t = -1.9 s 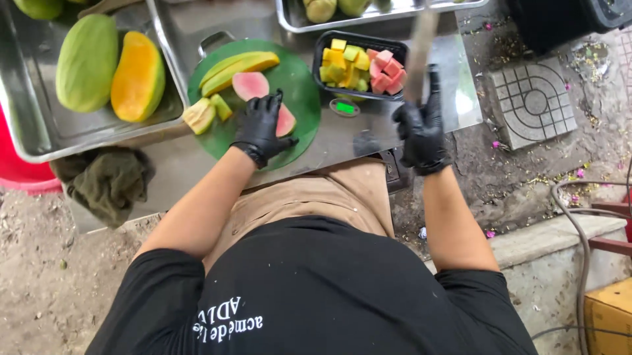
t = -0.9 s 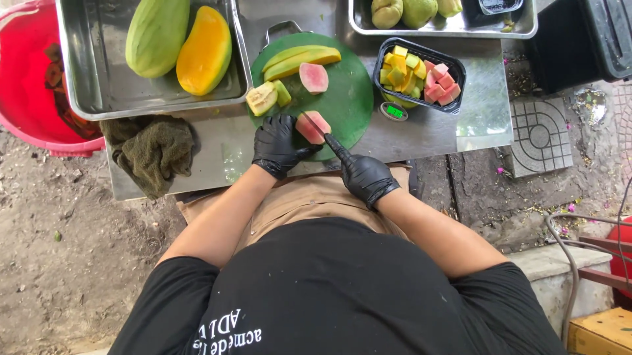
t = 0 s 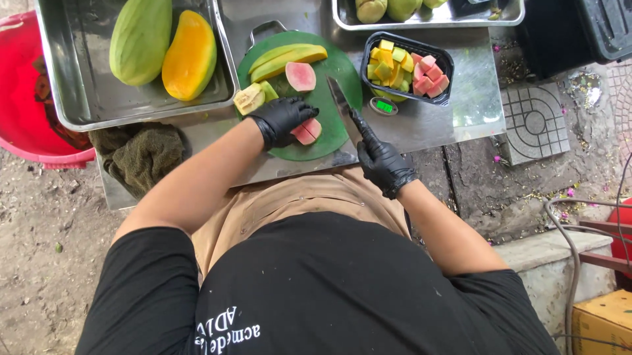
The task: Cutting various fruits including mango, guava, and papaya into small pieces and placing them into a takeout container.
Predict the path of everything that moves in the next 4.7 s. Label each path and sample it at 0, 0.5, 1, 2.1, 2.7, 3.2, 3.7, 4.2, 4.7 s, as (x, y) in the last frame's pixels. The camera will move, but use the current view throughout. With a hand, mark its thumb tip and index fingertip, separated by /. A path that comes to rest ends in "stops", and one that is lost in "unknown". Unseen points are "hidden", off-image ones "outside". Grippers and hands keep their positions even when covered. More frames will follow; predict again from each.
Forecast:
black-handled kitchen knife: (351, 123) (332, 127) (328, 124) (325, 130) (323, 148) (366, 139) (366, 147) (365, 155) (363, 154)
pink guava piece: (306, 130) (313, 119) (313, 120) (308, 118) (313, 116) stops
left hand: (293, 134)/(316, 108) (315, 141)/(294, 112) (314, 138)/(295, 108) (315, 146)/(288, 101) (315, 140)/(295, 102) (316, 149)/(306, 106) (311, 120)/(307, 110) (305, 127)/(308, 113) (306, 121)/(310, 103)
right hand: (358, 147)/(356, 110) (348, 155)/(336, 121) (345, 153)/(334, 120) (340, 155)/(332, 123) (334, 153)/(324, 129) (382, 145)/(385, 153) (379, 153)/(382, 161) (378, 160)/(376, 159) (375, 161)/(377, 166)

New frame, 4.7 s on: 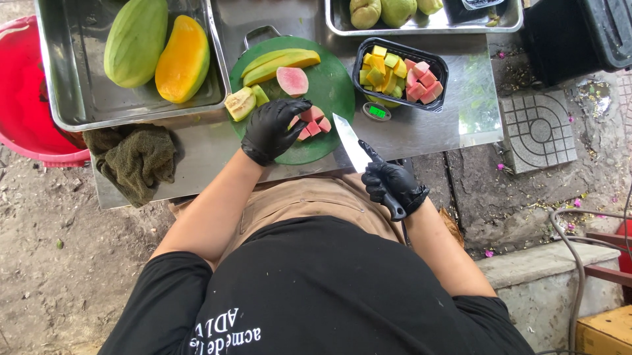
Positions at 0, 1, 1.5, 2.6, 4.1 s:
black-handled kitchen knife: (359, 158) (408, 161) (469, 144) (456, 69) (465, 69)
pink guava piece: (312, 122) (377, 102) (421, 89) hidden hidden
left hand: (302, 123)/(306, 105) (386, 114)/(396, 92) (420, 105)/(431, 76) (392, 99)/(403, 87) (393, 83)/(422, 51)
right hand: (371, 165)/(373, 170) (416, 172)/(412, 147) (468, 154)/(483, 130) (430, 85)/(465, 64) (435, 84)/(469, 66)

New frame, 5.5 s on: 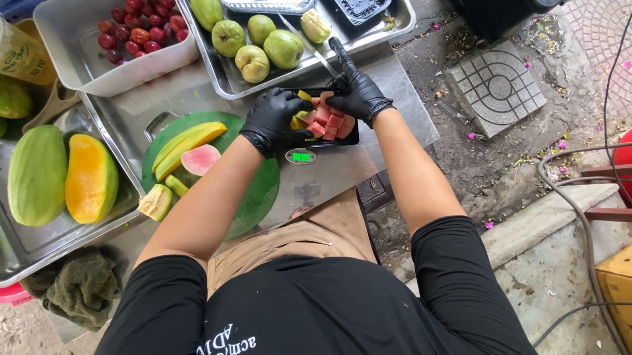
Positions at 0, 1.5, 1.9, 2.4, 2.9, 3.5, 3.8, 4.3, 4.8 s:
black-handled kitchen knife: (325, 62) (323, 65) (348, 67) (370, 88) (363, 82) (352, 80) (400, 80) (364, 119) (296, 151)
pink guava cube: hidden hidden hidden (311, 88) (310, 106) hidden hidden hidden hidden
left hand: (313, 135)/(309, 109) (315, 137)/(310, 92) (303, 138)/(304, 120) (308, 95)/(305, 81) (315, 136)/(317, 90) (335, 136)/(340, 85) (272, 109)/(250, 52) (176, 169)/(144, 130) (195, 180)/(196, 168)
right hand: (329, 102)/(337, 43) (330, 102)/(342, 52) (348, 108)/(374, 61) (357, 110)/(388, 69) (353, 108)/(384, 67) (353, 117)/(373, 78) (378, 117)/(414, 85) (357, 151)/(385, 114) (304, 180)/(311, 141)

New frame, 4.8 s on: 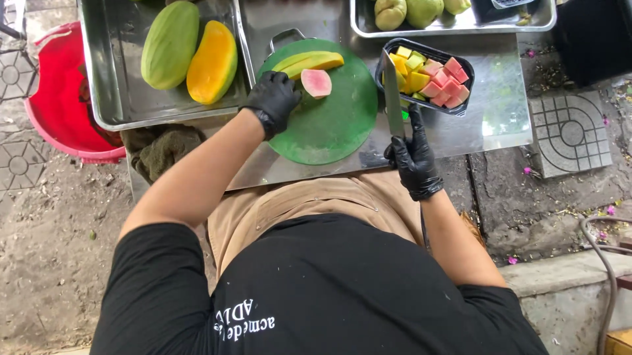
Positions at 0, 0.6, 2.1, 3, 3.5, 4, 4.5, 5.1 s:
black-handled kitchen knife: (394, 113) (421, 132) (343, 128) stops
partly cut peeled green fruit: (275, 100) (270, 99) (273, 116) stops
pink guava cube: hidden hidden hidden (445, 41) (436, 63) (426, 65) hidden hidden
left hand: (289, 108)/(294, 98) (276, 120)/(261, 85) (279, 132)/(272, 101) stops
right hand: (394, 141)/(417, 107) (416, 156)/(439, 127) (362, 145)/(358, 123) (448, 44)/(446, 29) (441, 67)/(444, 52) (425, 70)/(433, 61) (418, 71)/(410, 54) (414, 71)/(410, 55)

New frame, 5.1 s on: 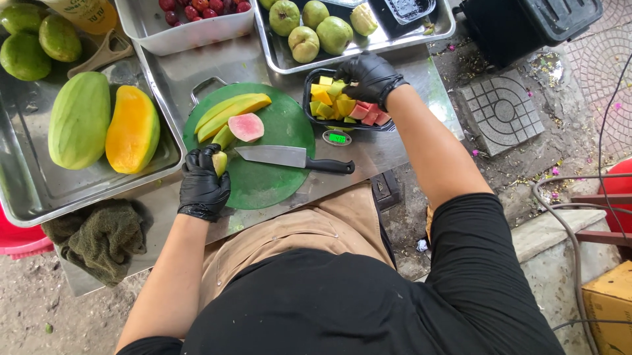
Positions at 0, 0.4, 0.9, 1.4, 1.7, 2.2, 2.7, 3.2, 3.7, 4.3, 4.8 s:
black-handled kitchen knife: (294, 158) (294, 158) (294, 158) (294, 158) (294, 158) (294, 158) (294, 158) (294, 158) (294, 158) (295, 154) (299, 180)
partly cut peeled green fruit: (219, 163) (218, 163) (217, 163) (218, 164) (217, 164) (218, 164) (220, 164) (219, 164) (217, 164) (220, 157) (222, 176)
left hand: (224, 177)/(215, 147) (223, 176)/(215, 147) (223, 177)/(215, 147) (224, 176)/(215, 147) (224, 178)/(215, 148) (224, 177)/(216, 147) (225, 177)/(217, 147) (224, 177)/(216, 147) (224, 177)/(215, 148) (191, 147)/(216, 129) (256, 194)/(230, 150)
right hand: (346, 94)/(339, 80) (347, 112)/(344, 92) (350, 100)/(353, 88) (344, 93)/(348, 85) (358, 77)/(359, 68) (359, 82)/(363, 77) (352, 110)/(346, 78) (356, 93)/(354, 70) (362, 86)/(365, 73) (316, 174)/(304, 151) (322, 202)/(311, 181)

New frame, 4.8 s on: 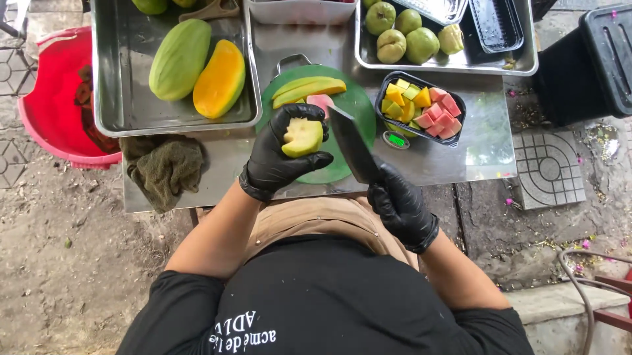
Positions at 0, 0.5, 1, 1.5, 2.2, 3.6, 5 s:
black-handled kitchen knife: (363, 163) (351, 166) (327, 154) (327, 130) (396, 122) (419, 152) (395, 137)
partly cut peeled green fruit: (302, 137) (297, 146) (287, 131) (294, 111) (378, 111) (385, 118) (377, 116)
left hand: (327, 162)/(316, 116) (326, 165)/(311, 124) (316, 135)/(309, 113) (317, 130)/(303, 87) (393, 110)/(395, 88) (405, 140)/(403, 104) (392, 114)/(388, 98)
right hand: (378, 190)/(373, 168) (375, 193)/(373, 185) (342, 184)/(344, 173) (336, 161)/(328, 154) (395, 155)/(396, 149) (426, 182)/(430, 181) (391, 164)/(392, 163)

